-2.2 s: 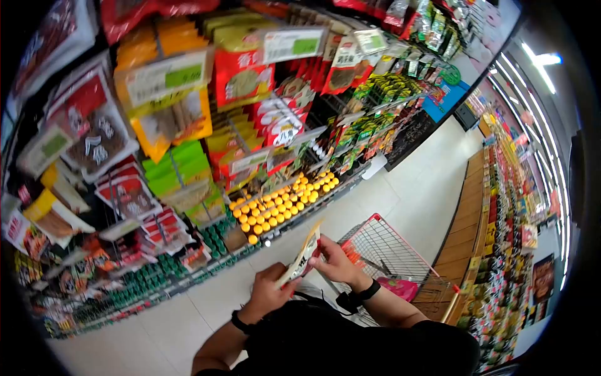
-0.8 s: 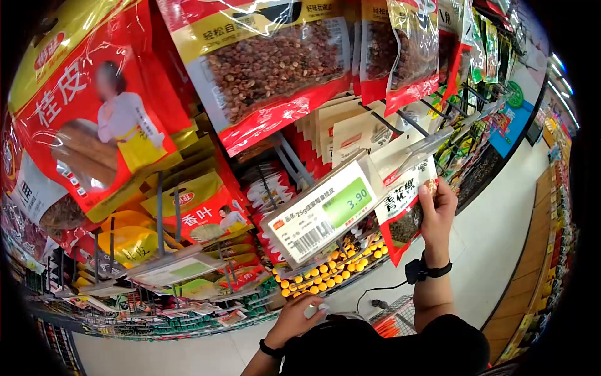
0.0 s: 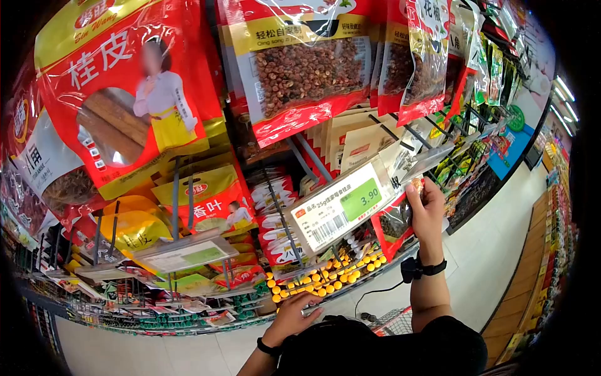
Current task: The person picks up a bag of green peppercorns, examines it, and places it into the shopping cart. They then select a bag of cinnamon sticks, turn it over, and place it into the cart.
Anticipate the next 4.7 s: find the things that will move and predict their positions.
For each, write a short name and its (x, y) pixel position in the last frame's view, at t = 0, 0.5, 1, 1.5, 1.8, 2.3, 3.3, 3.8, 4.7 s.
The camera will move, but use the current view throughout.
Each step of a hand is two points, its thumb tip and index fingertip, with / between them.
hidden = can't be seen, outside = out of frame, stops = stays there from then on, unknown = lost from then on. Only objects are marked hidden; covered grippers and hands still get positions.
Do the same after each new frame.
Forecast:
white and red green peppercorn bag: (395, 202) (372, 193) (372, 181) stops
orange cinnamon stick bag: hidden hidden hidden hidden hidden hidden (386, 364) (393, 358) (315, 353)
left hand: (322, 309)/(319, 301) (299, 339)/(297, 331) outside/(270, 371) outside outside outside outside outside/(354, 365) (297, 370)/(294, 362)
right hand: (408, 186)/(408, 192) (399, 206)/(417, 190) unknown

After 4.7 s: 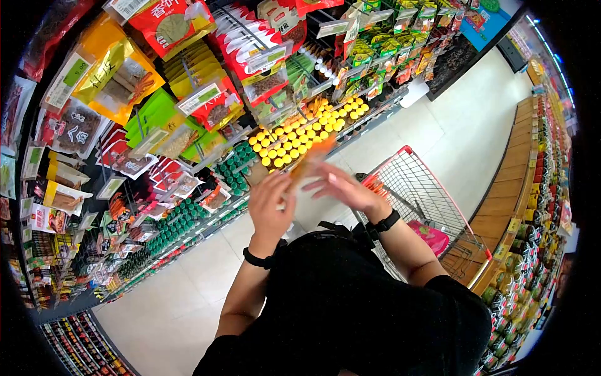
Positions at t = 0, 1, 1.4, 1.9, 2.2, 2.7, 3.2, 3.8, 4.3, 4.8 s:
orange cinnamon stick bag: (310, 162) (308, 68) (268, 5) (266, 4) outside outside outside outside outside outside
left hand: (296, 193)/(289, 179) (266, 185)/(262, 187) (268, 158)/(265, 159) (292, 140)/(289, 140) (297, 132)/(293, 132) (283, 140)/(280, 139) (250, 158)/(249, 157) (247, 178)/(247, 174) (275, 183)/(273, 178) (363, 206)/(365, 203)
right hand: (325, 177)/(308, 167) (317, 75)/(310, 61) outside outside outside outside outside outside (266, 50)/(265, 40) (427, 172)/(429, 170)

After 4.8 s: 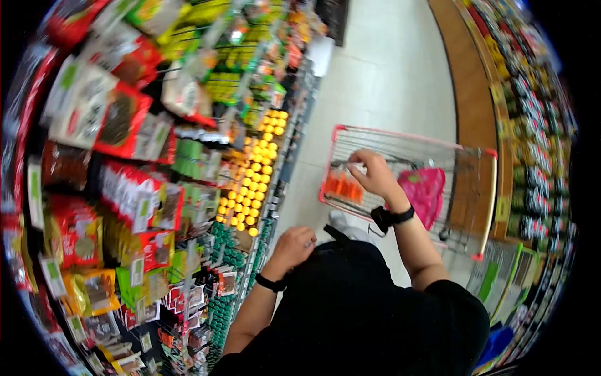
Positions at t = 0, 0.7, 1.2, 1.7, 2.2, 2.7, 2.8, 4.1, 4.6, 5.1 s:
orange cinnamon stick bag: hidden (366, 188) (363, 191) (358, 167) (245, 207) (206, 225) (218, 223) (111, 172) (99, 158) (94, 163)
left hand: (313, 243)/(312, 240) (345, 228)/(343, 225) (342, 232)/(339, 229) (328, 226)/(324, 225) (233, 238)/(231, 216) (214, 245)/(203, 240) (216, 250)/(208, 243) (203, 292)/(201, 288) (203, 286)/(201, 282) (194, 284)/(193, 280)
right hand: (352, 168)/(354, 162) (362, 208)/(359, 202) (362, 204)/(361, 203) (361, 167)/(367, 163) (279, 190)/(270, 184) (246, 218)/(240, 205) (233, 240)/(226, 225) (98, 188)/(101, 181) (82, 178)/(89, 166) (75, 177)/(84, 171)

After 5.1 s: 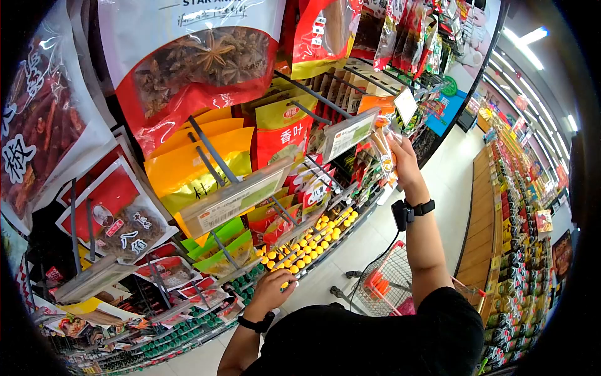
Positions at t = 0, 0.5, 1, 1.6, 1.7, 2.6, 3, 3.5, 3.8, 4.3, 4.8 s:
orange cinnamon stick bag: (380, 139) (367, 133) (325, 112) (289, 89) stops
orange cinnamon stick bag: hidden hidden hidden hidden hidden hidden hidden hidden hidden (387, 286) (402, 260)
left hand: (295, 284)/(295, 280) (297, 286)/(295, 283) (304, 290)/(302, 287) (310, 298)/(306, 294) (312, 296)/(309, 294) (373, 294)/(372, 291) (395, 295)/(395, 291) (397, 293)/(396, 288) (394, 295)/(393, 291) (406, 288)/(404, 287) (392, 267)/(376, 250)
right hand: (389, 133)/(376, 134) (377, 139)/(364, 137) (358, 128)/(354, 119) (296, 135)/(299, 116) (300, 148)/(301, 127) (392, 283)/(391, 286) (383, 301)/(381, 301) (377, 288)/(376, 290) (377, 287)/(377, 290) (393, 284)/(394, 287) (409, 258)/(408, 258)

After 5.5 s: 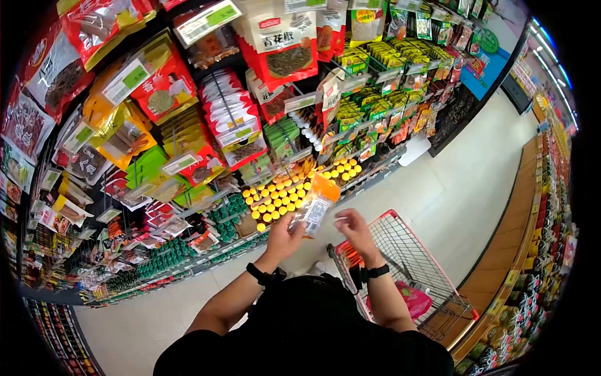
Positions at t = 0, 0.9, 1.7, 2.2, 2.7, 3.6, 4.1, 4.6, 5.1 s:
orange cinnamon stick bag: (316, 204) (266, 187) (241, 187) (245, 102) (245, 76) (212, 43) (207, 43) stops
left hand: (306, 227)/(302, 218) (253, 219)/(252, 211) (228, 246)/(240, 226) (220, 229)/(223, 222) (218, 228)/(220, 222) (217, 227)/(224, 205) (216, 223)/(217, 197) (240, 238)/(247, 229) (309, 258)/(319, 249)
right hand: (336, 227)/(339, 215) (279, 204)/(278, 194) (264, 189)/(258, 188) (266, 97)/(267, 104) (262, 61)/(260, 76) (229, 66)/(228, 52) (222, 80)/(218, 64) (302, 184)/(294, 176) (402, 225)/(400, 221)

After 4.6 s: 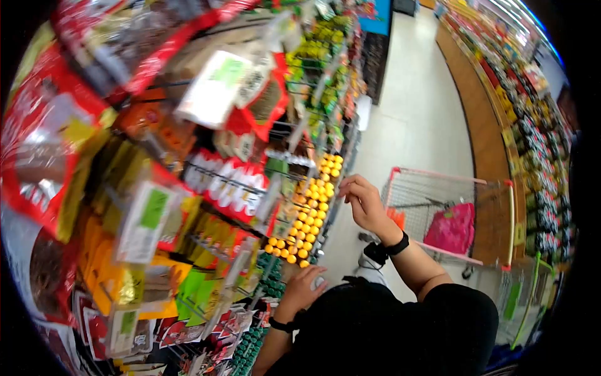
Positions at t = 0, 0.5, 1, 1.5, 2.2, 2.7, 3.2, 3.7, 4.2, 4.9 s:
orange cinnamon stick bag: hidden hidden hidden (405, 221) (403, 220) (402, 222) (413, 227) (402, 204) (376, 215) (375, 196)
left hand: (326, 282)/(325, 270) (390, 247)/(390, 235) (419, 226)/(418, 216) (418, 224)/(416, 216) (415, 221)/(413, 213) (412, 223)/(410, 215) (408, 232)/(406, 224) (376, 217)/(359, 204) (359, 236)/(357, 222) (378, 240)/(366, 212)
right hand: (353, 198)/(344, 196) (424, 170)/(419, 168) (408, 200)/(406, 201) (408, 221)/(404, 216) (405, 219)/(404, 211) (403, 220)/(405, 220) (414, 222)/(417, 220) (402, 206)/(397, 199) (404, 201)/(393, 192) (388, 220)/(378, 211)

